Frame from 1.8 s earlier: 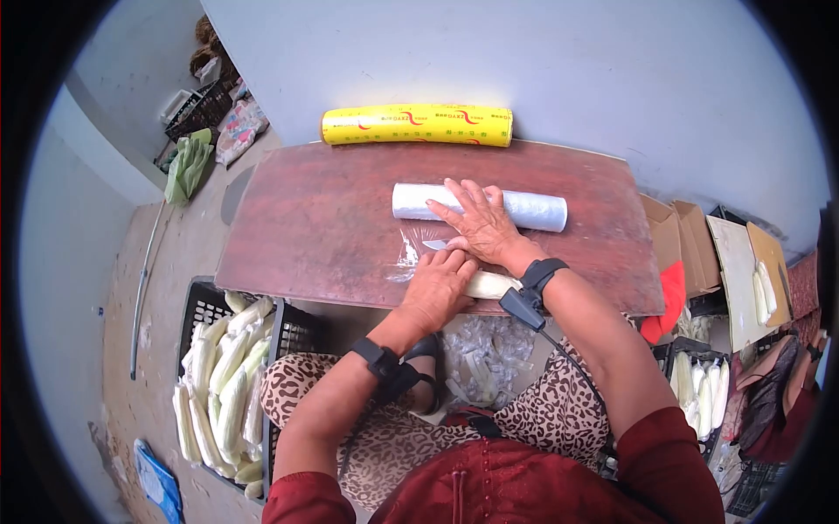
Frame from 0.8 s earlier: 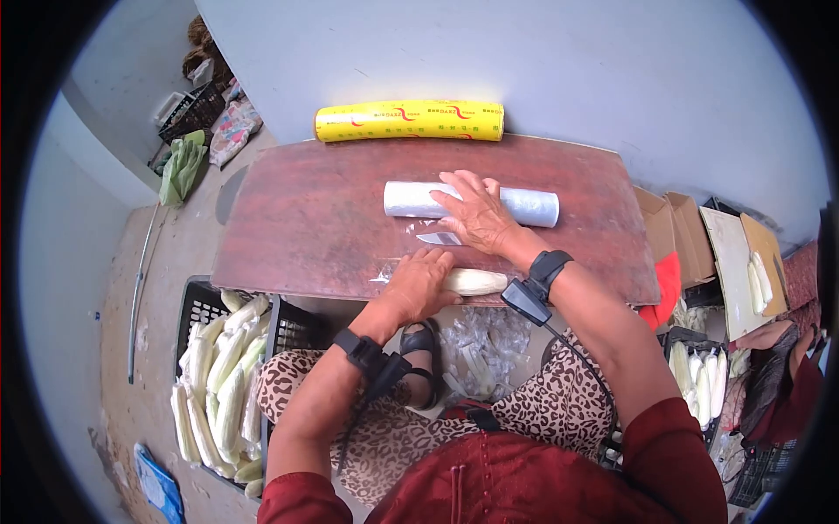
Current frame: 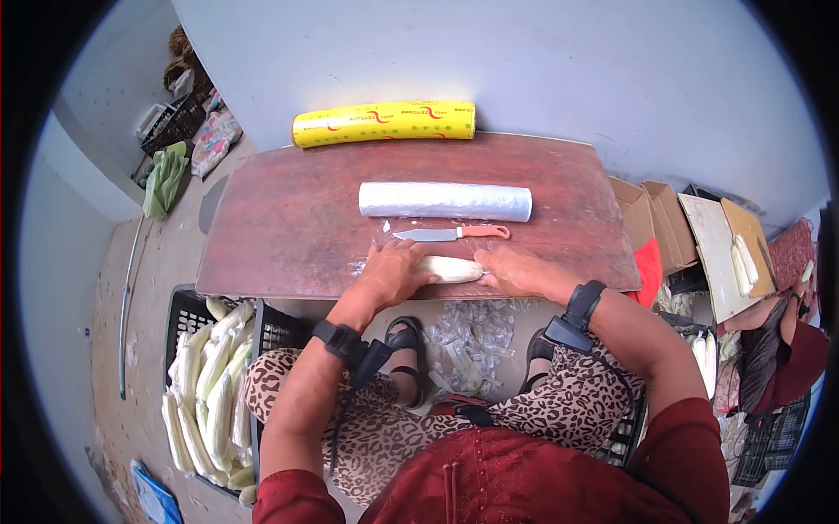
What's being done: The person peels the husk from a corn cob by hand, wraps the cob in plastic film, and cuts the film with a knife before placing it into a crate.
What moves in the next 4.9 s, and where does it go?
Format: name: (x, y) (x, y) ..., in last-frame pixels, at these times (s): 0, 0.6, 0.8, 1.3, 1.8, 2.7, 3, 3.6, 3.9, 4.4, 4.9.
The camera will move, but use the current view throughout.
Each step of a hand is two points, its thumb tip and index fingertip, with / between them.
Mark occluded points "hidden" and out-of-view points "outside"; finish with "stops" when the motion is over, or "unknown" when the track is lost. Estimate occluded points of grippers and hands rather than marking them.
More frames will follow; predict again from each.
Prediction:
husked corn cob: (433, 270) (433, 270) (432, 270) (433, 275) (432, 294) (432, 288) (428, 292) (430, 344) (430, 346) (431, 297) (443, 280)
left hand: (432, 278)/(426, 254) (446, 291)/(442, 259) (446, 291)/(442, 261) (443, 296)/(445, 263) (433, 312)/(441, 283) (432, 308)/(435, 273) (428, 312)/(434, 278) (441, 359)/(433, 338) (456, 354)/(445, 341) (448, 296)/(451, 294) (457, 286)/(462, 266)
right hand: (485, 282)/(487, 265) (481, 249)/(470, 241) (469, 250)/(458, 238) (468, 224)/(457, 184) (473, 216)/(458, 184) (409, 239)/(392, 230) (400, 248)/(390, 245) (400, 247)/(386, 243) (407, 242)/(393, 237) (488, 222)/(472, 218) (516, 242)/(507, 205)

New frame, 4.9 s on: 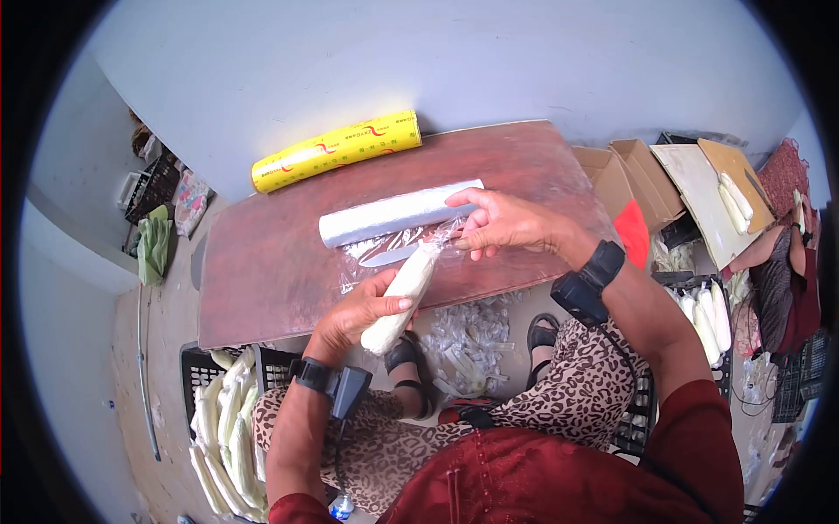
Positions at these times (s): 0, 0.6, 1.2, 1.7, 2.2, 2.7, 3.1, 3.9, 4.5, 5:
husked corn cob: (400, 297) (404, 294) (416, 296) (411, 284) (407, 280) (419, 283) (420, 289) (423, 292) (426, 279) (428, 288)
left hand: (411, 302)/(420, 278) (408, 294)/(424, 281) (417, 293)/(431, 291) (421, 284)/(424, 277) (420, 281)/(422, 271) (432, 292)/(428, 273) (422, 287)/(430, 273) (433, 293)/(438, 276) (439, 307)/(421, 278) (441, 311)/(421, 287)
right hand: (461, 246)/(451, 208) (484, 204)/(473, 182) (470, 201)/(469, 205) (466, 193)/(473, 221) (472, 197)/(478, 206) (448, 220)/(448, 219) (454, 206)/(453, 211) (445, 202)/(441, 205) (456, 258)/(453, 256) (472, 267)/(465, 267)

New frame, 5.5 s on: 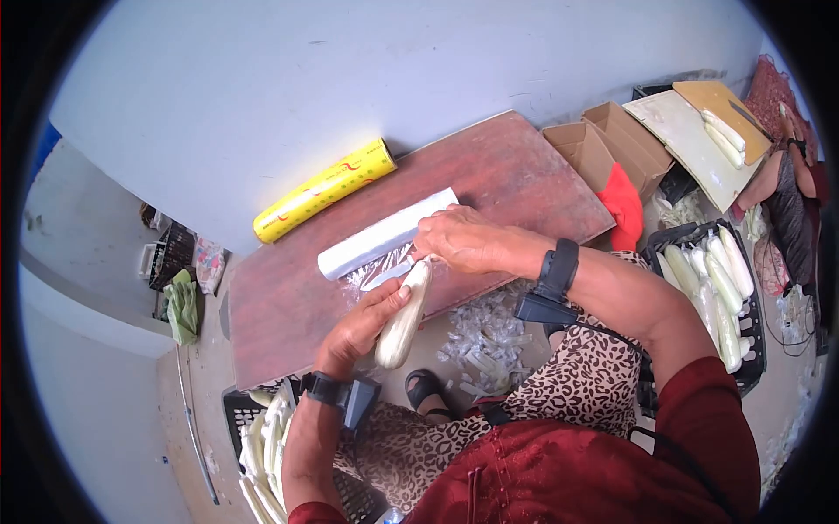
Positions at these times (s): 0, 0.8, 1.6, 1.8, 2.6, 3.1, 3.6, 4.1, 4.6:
husked corn cob: (404, 313) (394, 312) (390, 322) (391, 324) (376, 327) (387, 331) (403, 343) (403, 364) (410, 372)
left hand: (405, 288)/(421, 293) (399, 266)/(411, 271) (402, 268)/(409, 282) (404, 271)/(410, 286) (392, 271)/(400, 282) (417, 289)/(414, 277) (402, 286)/(413, 301) (400, 311)/(409, 319) (410, 320)/(419, 329)
right hand: (429, 253)/(434, 253) (410, 245)/(414, 243) (400, 253)/(405, 249) (409, 246)/(411, 250) (386, 251)/(408, 262) (398, 264)/(397, 259) (406, 270)/(404, 265) (420, 243)/(421, 243) (416, 259)/(422, 258)

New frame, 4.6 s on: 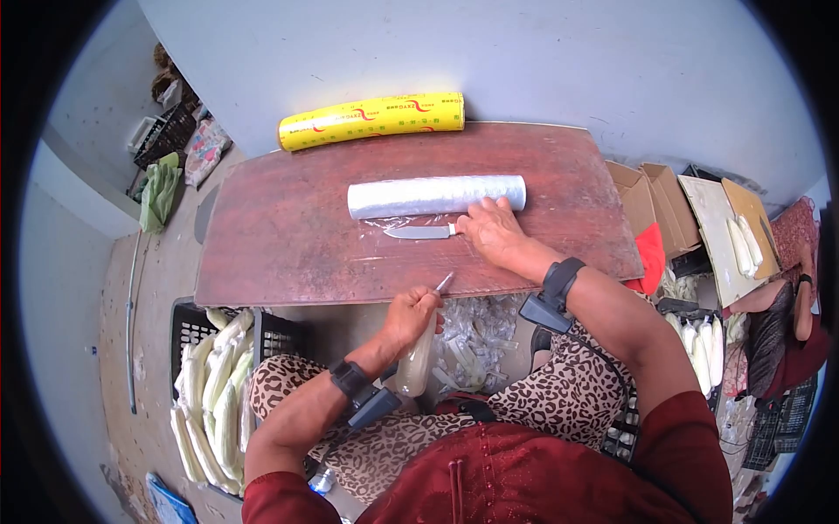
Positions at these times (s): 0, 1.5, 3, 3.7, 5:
knife with pink handle: (447, 231) (445, 293) (428, 301) (451, 303) (415, 297)
left hand: (437, 292)/(441, 306) (426, 301)/(433, 308) (422, 296)/(427, 310) stops
right hand: (463, 231)/(468, 232) (475, 287)/(479, 276) (464, 307)/(460, 297) (502, 311)/(497, 301) (471, 310)/(466, 300)

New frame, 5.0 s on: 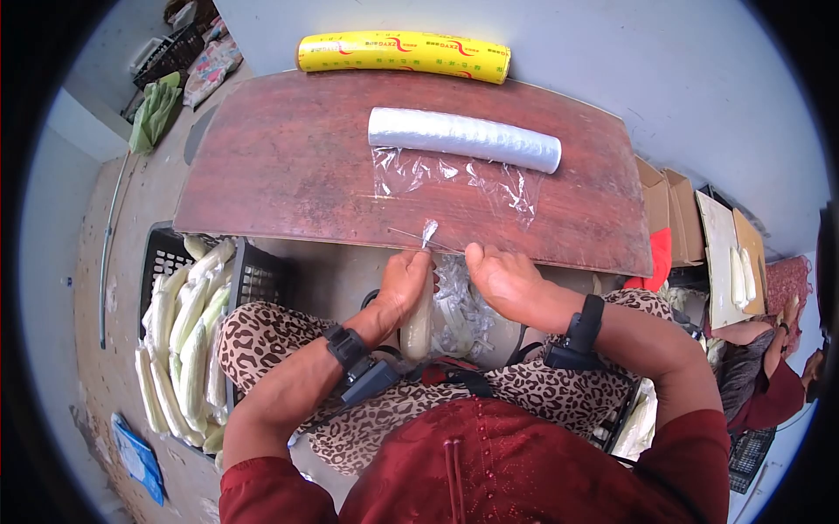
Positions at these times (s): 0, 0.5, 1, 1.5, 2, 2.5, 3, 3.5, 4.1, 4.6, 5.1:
husked corn cob: (418, 313) (408, 319) (412, 318) (415, 318) (424, 344) (435, 356) (460, 263) (450, 246) (460, 239) (455, 245) (446, 314)
knife with pink handle: (454, 249) (447, 251) (464, 249) (451, 254) (440, 250) (465, 249) (487, 215) (476, 230) (480, 220) (487, 249) (469, 323)
left hand: (428, 246)/(433, 266) (422, 248)/(426, 270) (428, 249)/(433, 270) (430, 250)/(434, 272) (449, 282)/(453, 302) (499, 324)/(481, 350) (440, 175)/(465, 194) (405, 161)/(428, 169) (412, 198)/(414, 217) (441, 216)/(441, 248) (490, 280)/(492, 298)
right hand: (485, 273)/(483, 262) (478, 273)/(474, 261) (499, 275)/(496, 263) (480, 275)/(479, 265) (469, 272)/(468, 261) (491, 266)/(499, 257) (487, 236)/(475, 251) (480, 259)/(462, 261) (489, 267)/(496, 229) (506, 264)/(506, 235) (494, 316)/(498, 294)

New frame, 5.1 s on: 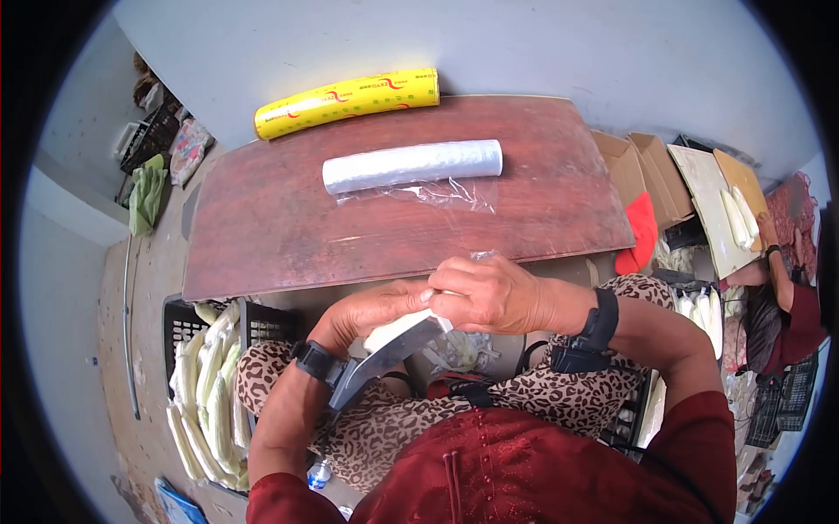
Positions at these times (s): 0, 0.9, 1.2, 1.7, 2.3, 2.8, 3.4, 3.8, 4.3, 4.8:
husked corn cob: (404, 327) (425, 303) (421, 300) (416, 299) (425, 294) (429, 289) (422, 291) (426, 303) (437, 297) (436, 292)
knife with pink handle: (426, 331) (458, 205) (470, 184) (521, 129) (470, 175) (464, 171) (470, 156) (447, 186) (459, 177) (454, 179)
left hand: (432, 289)/(451, 305) (430, 281)/(453, 274) (429, 277)/(449, 273) (415, 265)/(444, 281) (413, 252)/(447, 276) (446, 282)/(444, 264) (447, 292)/(450, 259) (442, 297)/(454, 275) (443, 283)/(455, 259) (437, 266)/(444, 258)
right hand: (451, 321)/(444, 301) (448, 247)/(457, 243) (459, 226)/(475, 231) (492, 176)/(499, 175) (470, 218)/(476, 218) (466, 212)/(474, 213) (471, 212)/(471, 200) (468, 241)/(461, 226) (461, 223)/(463, 224) (454, 220)/(459, 222)

